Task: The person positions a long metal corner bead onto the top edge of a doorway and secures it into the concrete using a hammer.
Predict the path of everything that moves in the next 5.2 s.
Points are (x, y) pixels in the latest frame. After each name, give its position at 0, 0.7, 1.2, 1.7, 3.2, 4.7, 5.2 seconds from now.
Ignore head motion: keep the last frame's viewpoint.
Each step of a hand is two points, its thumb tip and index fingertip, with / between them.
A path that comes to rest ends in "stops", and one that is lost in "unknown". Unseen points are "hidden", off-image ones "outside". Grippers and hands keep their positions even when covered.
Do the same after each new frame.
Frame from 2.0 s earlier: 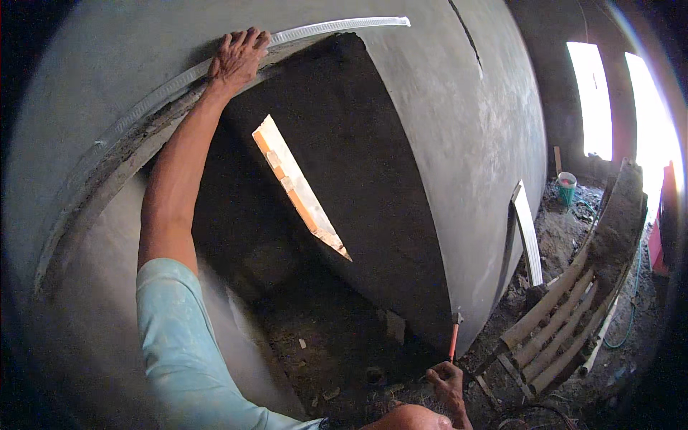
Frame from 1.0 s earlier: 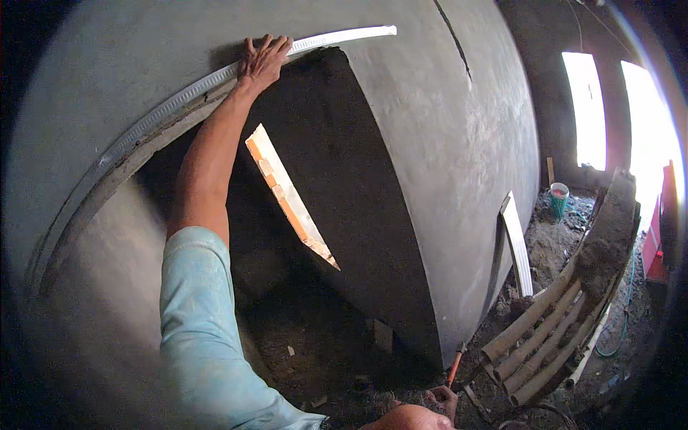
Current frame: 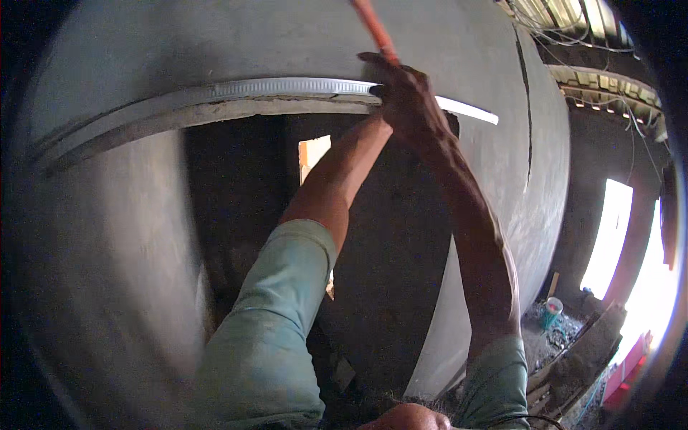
long metal corner bead: (306, 85) (293, 92) (301, 92) (286, 113) (259, 87) (250, 82) (277, 81)
orange-handled claw hammer: (381, 38) (325, 67) (332, 65) (350, 79) (353, 70) (354, 67) (371, 65)
left hand: (407, 93)/(419, 89) (430, 114)/(441, 105) (438, 112)/(445, 105) (292, 185)/(285, 167) (196, 102)/(206, 79) (229, 86)/(231, 74) (255, 89)/(254, 76)
right hand: (393, 90)/(390, 79) (348, 96)/(352, 97) (353, 97)/(355, 95) (350, 116)/(349, 109) (340, 92)/(338, 84) (351, 96)/(345, 78) (376, 99)/(372, 83)

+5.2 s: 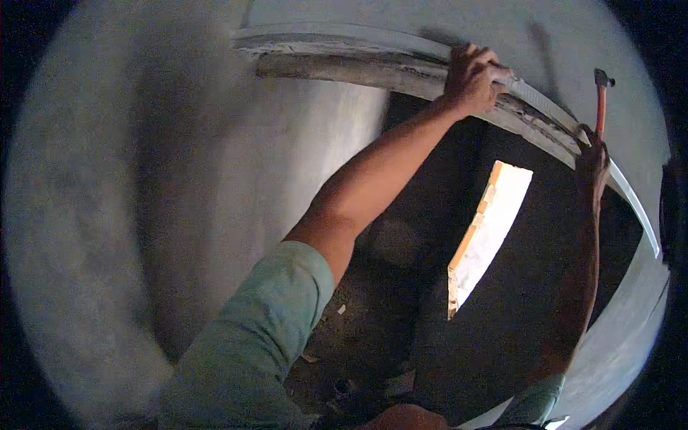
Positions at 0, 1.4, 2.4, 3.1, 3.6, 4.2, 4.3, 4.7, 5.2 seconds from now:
long metal corner bead: (527, 94) (549, 107) (541, 100) (547, 102) (528, 94) (529, 94) (548, 106) (541, 102) (533, 97)
orange-handled claw hammer: (601, 120) (637, 184) (636, 180) (641, 182) (635, 171) (626, 165) (633, 173) (620, 161) (638, 178)
left hand: (514, 94)/(518, 81) (507, 92)/(508, 71) (534, 103)/(533, 82) (514, 94)/(511, 73) (505, 96)/(502, 74) (503, 91)/(503, 71) (502, 89)/(502, 69) (489, 82)/(492, 63) (513, 95)/(511, 74)
right hand: (596, 157)/(597, 139) (613, 183)/(624, 166) (637, 208)/(640, 194) (622, 189)/(624, 172) (615, 181)/(619, 169) (623, 178)/(619, 172) (619, 176)/(616, 171) (608, 180)/(612, 162) (632, 191)/(627, 183)

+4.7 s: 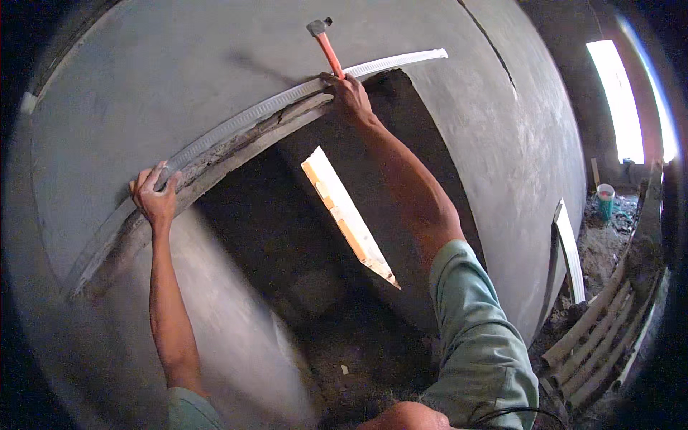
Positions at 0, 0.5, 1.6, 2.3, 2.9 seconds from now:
orange-handled claw hammer: (335, 66) (364, 51) (360, 50) (360, 51) (348, 64)
left hand: (177, 173)/(165, 160) (193, 162)/(178, 151) (173, 176)/(171, 162) (173, 173)/(170, 164) (183, 175)/(173, 161)
right hand: (342, 89)/(332, 75) (368, 66)/(361, 67) (354, 80)/(348, 68) (347, 73)/(345, 69) (347, 75)/(338, 81)

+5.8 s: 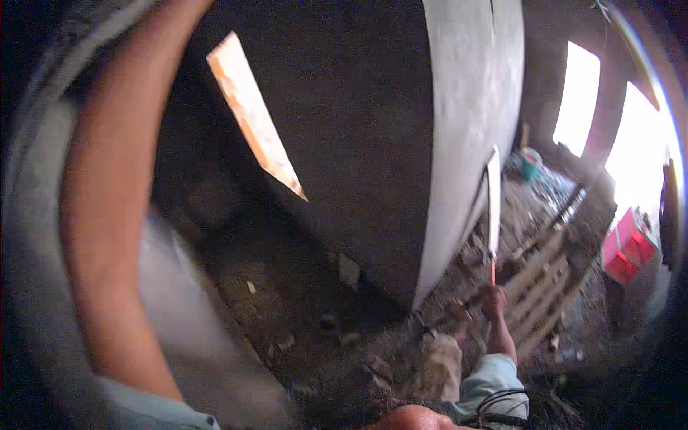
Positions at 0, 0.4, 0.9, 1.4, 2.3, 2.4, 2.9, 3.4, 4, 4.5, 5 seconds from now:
orange-handled claw hammer: (492, 277) (499, 282) (491, 285) (493, 172) outside outside outside outside outside (471, 4) (477, 1)
right hand: (489, 297)/(491, 293) (489, 295)/(488, 291) (485, 302)/(486, 295) (478, 184)/(475, 179) outside outside outside outside outside (483, 8)/outside (479, 7)/outside

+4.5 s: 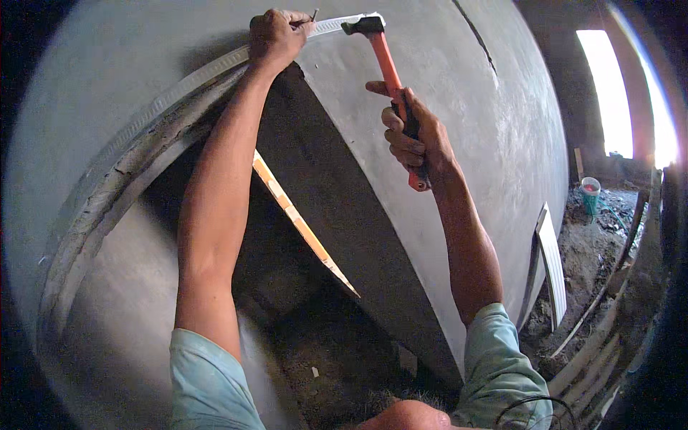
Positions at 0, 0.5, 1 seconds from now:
orange-handled claw hammer: (394, 91) (402, 80) (355, 61)
right hand: (412, 88)/(373, 90) (403, 92)/(394, 77) (364, 72)/(361, 64)

